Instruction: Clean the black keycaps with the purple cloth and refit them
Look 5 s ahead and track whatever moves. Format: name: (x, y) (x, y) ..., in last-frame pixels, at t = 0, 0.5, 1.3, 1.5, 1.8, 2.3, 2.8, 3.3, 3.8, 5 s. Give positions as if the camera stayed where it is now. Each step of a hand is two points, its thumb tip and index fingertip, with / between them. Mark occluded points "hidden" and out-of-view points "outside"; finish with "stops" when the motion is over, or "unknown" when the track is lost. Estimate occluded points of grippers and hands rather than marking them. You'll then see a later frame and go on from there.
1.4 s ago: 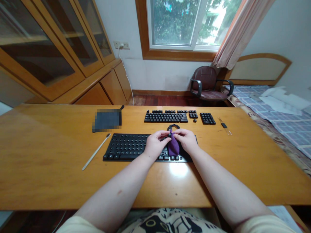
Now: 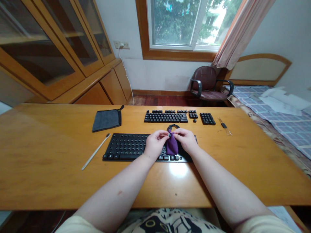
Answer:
purple cloth: (172, 145) (172, 145) (172, 146) (172, 146) (170, 146) (172, 146) (175, 145) (181, 135) stops
small black keycap: (170, 135) (169, 135) hidden hidden hidden hidden hidden (174, 138) (176, 140) (181, 158)
left hand: (169, 137)/(168, 134) (169, 137)/(168, 134) (167, 141)/(172, 135) (167, 140)/(172, 135) (167, 141)/(171, 135) (170, 140)/(171, 134) (169, 139)/(171, 135) (171, 140)/(173, 137) (175, 144)/(177, 138) (182, 161)/(186, 158)
right hand: (173, 136)/(172, 134) (173, 135)/(172, 134) (169, 140)/(169, 136) (170, 138)/(170, 137) (168, 141)/(170, 137) (172, 135)/(172, 137) (172, 136)/(172, 136) (185, 125)/(183, 127) stops

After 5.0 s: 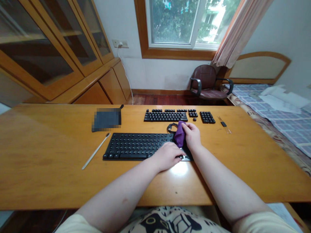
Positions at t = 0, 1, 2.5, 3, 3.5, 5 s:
purple cloth: (180, 135) (179, 135) (209, 136) hidden hidden (181, 148)
wide black keycap: (205, 122) (205, 122) (205, 122) (205, 122) (206, 124) (176, 138)
left hand: (182, 160)/(186, 156) (184, 166)/(188, 159) (178, 156)/(181, 152) (179, 152)/(180, 151) (179, 152)/(180, 151) (174, 141)/(174, 136)
right hand: (183, 124)/(182, 127) (182, 124)/(182, 127) (219, 120)/(220, 118) (205, 125)/(206, 122) (205, 126)/(205, 124) (186, 139)/(188, 134)

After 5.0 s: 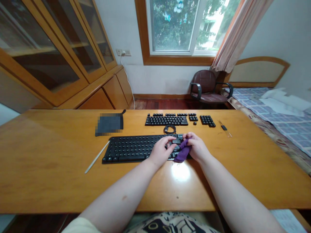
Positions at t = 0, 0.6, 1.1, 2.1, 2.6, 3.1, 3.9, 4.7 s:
purple cloth: (182, 152) (184, 146) (179, 146) (175, 148) (174, 149) (175, 147) (175, 148) (175, 145)
left hand: (175, 145)/(175, 140) (176, 147)/(177, 141) (173, 142)/(173, 138) (172, 142)/(175, 134) (173, 141)/(174, 136) (173, 142)/(175, 137) (174, 142)/(174, 133) (171, 141)/(176, 136)
right hand: (187, 143)/(189, 137) (183, 137)/(183, 131) (180, 144)/(177, 136) (178, 147)/(175, 137) (178, 145)/(176, 141) (175, 148)/(174, 139) (178, 141)/(177, 139) (177, 144)/(175, 138)

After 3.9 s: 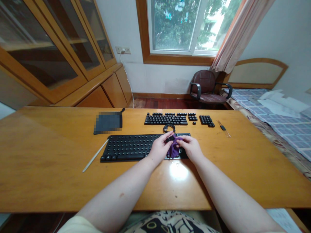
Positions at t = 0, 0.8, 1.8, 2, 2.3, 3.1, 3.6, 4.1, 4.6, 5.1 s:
purple cloth: (174, 148) (174, 145) (174, 147) (174, 147) (175, 148) (177, 137) (181, 140) (179, 143) (182, 141) (186, 142)
wide black keycap: (173, 136) (175, 138) (173, 140) (174, 139) (175, 139) (173, 139) (175, 142) (176, 142) (177, 144) (174, 138)
left hand: (173, 142)/(174, 132) (170, 140)/(175, 135) (173, 142)/(171, 136) (173, 142)/(172, 136) (173, 143)/(173, 137) (172, 143)/(171, 135) (174, 146)/(176, 139) (173, 146)/(175, 139) (175, 147)/(177, 140) (172, 144)/(171, 136)
right hand: (177, 141)/(176, 139) (176, 144)/(175, 138) (178, 142)/(175, 140) (177, 142)/(175, 138) (178, 142)/(176, 140) (179, 139)/(175, 133) (176, 144)/(175, 137) (178, 140)/(174, 141) (185, 136)/(180, 142) (180, 141)/(178, 139)

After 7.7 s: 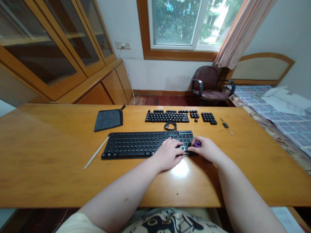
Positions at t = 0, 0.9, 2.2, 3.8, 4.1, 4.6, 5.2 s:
purple cloth: (197, 144) (216, 129) (189, 144) (183, 142) stops
small black keycap: (212, 123) (212, 124) (180, 138) stops
left hand: (183, 158)/(186, 156) (181, 152)/(184, 152) (179, 147)/(181, 137) (179, 140)/(182, 135) (177, 138)/(180, 135) (178, 139)/(180, 136) (180, 141)/(179, 137)
right hand: (188, 150)/(191, 147) (210, 130)/(210, 129) (185, 143)/(181, 138) (192, 133)/(184, 129) (183, 139)/(184, 133) (183, 139)/(182, 133) (182, 140)/(181, 139)

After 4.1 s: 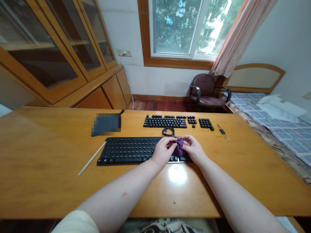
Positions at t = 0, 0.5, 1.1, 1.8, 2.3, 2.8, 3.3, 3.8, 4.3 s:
right hand: (181, 145)/(182, 139) (181, 145)/(180, 139) (180, 146)/(179, 145) (182, 145)/(180, 143) (182, 145)/(180, 142) (182, 145)/(182, 142) (181, 147)/(179, 144) (180, 147)/(179, 144) (183, 143)/(182, 142)

